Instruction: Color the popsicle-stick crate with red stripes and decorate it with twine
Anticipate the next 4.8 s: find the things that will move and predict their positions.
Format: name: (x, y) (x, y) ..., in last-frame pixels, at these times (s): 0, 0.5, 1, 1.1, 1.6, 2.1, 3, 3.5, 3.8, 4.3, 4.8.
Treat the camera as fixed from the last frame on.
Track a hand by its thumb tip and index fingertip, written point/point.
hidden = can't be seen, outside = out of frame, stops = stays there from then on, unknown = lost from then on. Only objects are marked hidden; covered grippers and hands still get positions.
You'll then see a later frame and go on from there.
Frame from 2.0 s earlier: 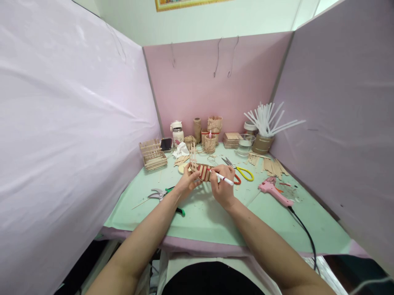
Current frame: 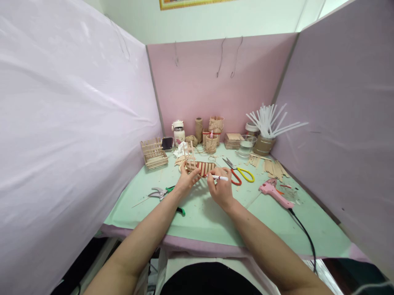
white marker with red tip: (219, 177) (222, 176) (223, 176) stops
left hand: (200, 168)/(189, 159) (201, 169)/(194, 158) (203, 171)/(194, 159) stops
right hand: (209, 173)/(209, 178) (213, 172)/(211, 173) (216, 171)/(213, 171) (216, 170)/(213, 171) (217, 170)/(214, 172) stops

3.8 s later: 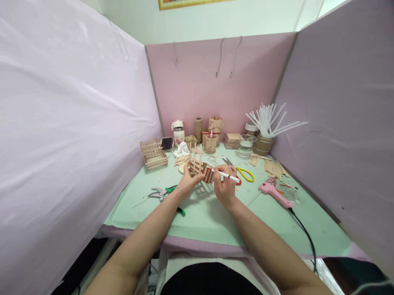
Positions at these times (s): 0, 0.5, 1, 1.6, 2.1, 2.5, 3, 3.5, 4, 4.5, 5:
popsicle-stick craft with red stripes: (201, 170) (202, 169) (201, 169) (201, 169) (199, 169) (200, 167) (197, 164) (196, 165) (191, 164) (194, 164) (193, 167)
white marker with red tip: (225, 175) (227, 174) (226, 174) (226, 174) (223, 174) (225, 179) (227, 172) (221, 167) (227, 178) (223, 176) (214, 188)
left hand: (204, 175)/(191, 158) (204, 173)/(191, 158) (204, 173)/(190, 158) (204, 173)/(191, 158) (204, 171)/(192, 158) (196, 165)/(195, 160) (189, 161)/(197, 160) (188, 163)/(194, 160) (183, 163)/(188, 159) (189, 167)/(187, 158) (187, 168)/(185, 157)
right hand: (217, 170)/(214, 173) (219, 168)/(216, 172) (218, 168)/(216, 172) (218, 169)/(216, 173) (216, 171)/(214, 176) (215, 174)/(213, 180) (221, 168)/(218, 162) (215, 168)/(217, 155) (216, 176)/(212, 169) (212, 172)/(208, 170) (203, 183)/(201, 182)

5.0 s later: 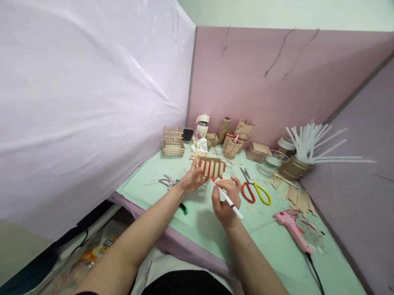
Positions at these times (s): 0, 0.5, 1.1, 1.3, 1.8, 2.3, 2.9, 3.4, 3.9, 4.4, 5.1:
white marker with red tip: (227, 198) (225, 197) (224, 194) (224, 194) (231, 195) (250, 190) (238, 192) (238, 191) (237, 191) (234, 193) (235, 194)
left hand: (203, 167)/(204, 154) (207, 170)/(201, 152) (208, 169)/(196, 150) (208, 170)/(197, 151) (208, 170)/(200, 151) (210, 173)/(204, 151) (211, 172)/(203, 151) (211, 174)/(202, 152) (211, 173)/(202, 152) (210, 171)/(204, 152) (210, 171)/(205, 153)
right hand: (216, 188)/(215, 187) (217, 187)/(214, 185) (217, 186)/(214, 184) (217, 186)/(214, 185) (222, 187)/(218, 188) (239, 180)/(238, 180) (228, 183)/(229, 180) (228, 182)/(228, 180) (228, 182)/(228, 180) (224, 184)/(224, 186) (225, 184)/(224, 186)

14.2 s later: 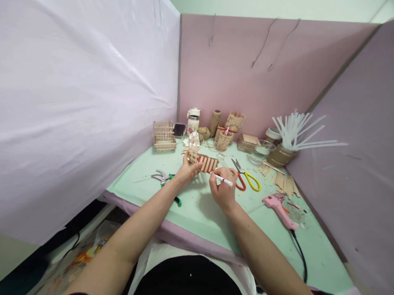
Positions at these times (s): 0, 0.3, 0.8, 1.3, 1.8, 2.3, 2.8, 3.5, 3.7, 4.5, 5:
right hand: (214, 173)/(213, 177) (212, 174)/(212, 178) (213, 174)/(213, 177) (213, 174)/(212, 178) (214, 172)/(214, 175) (218, 170)/(217, 171) stops

